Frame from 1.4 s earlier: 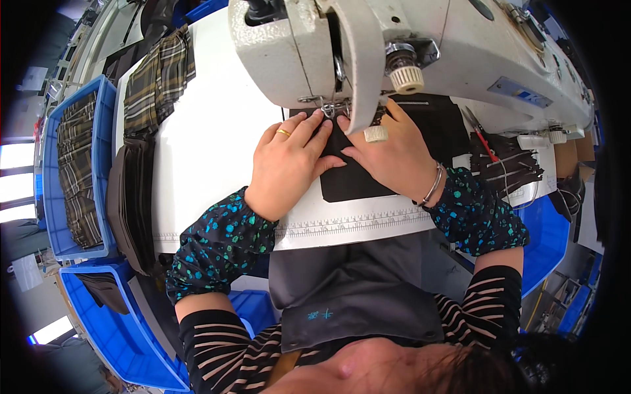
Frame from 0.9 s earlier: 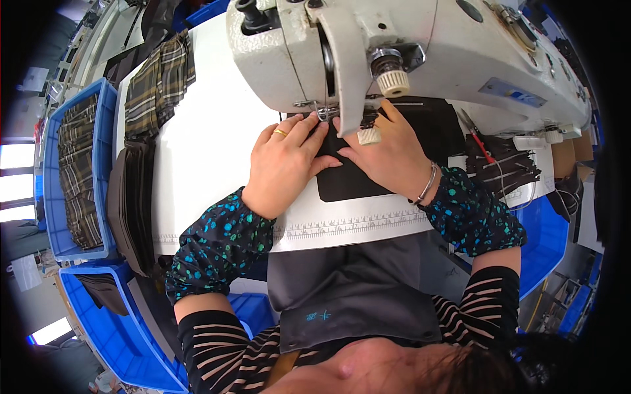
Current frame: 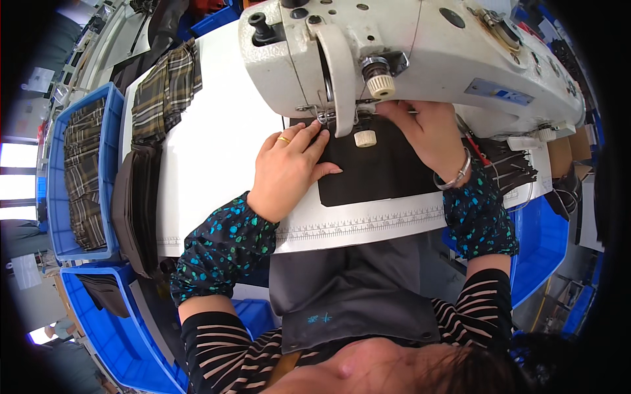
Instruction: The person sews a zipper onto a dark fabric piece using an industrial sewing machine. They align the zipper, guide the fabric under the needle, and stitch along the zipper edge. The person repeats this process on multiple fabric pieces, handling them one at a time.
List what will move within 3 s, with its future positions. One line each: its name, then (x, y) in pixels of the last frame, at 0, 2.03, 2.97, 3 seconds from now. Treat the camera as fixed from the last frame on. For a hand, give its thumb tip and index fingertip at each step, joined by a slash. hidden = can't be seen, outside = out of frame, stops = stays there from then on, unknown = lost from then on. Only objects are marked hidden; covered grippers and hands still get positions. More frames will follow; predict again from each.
dark fabric piece with zipper: (375, 158) (363, 228) (350, 232) (350, 233)
red-handled thread snips: (471, 141) (471, 138) (342, 173) (345, 171)
left hand: (333, 169)/(326, 133) (324, 256)/(318, 231) (311, 210)/(309, 208) (311, 211)/(309, 209)
right hand: (377, 107)/(379, 101) (475, 142)/(480, 140) (358, 180)/(353, 171) (361, 178)/(356, 169)

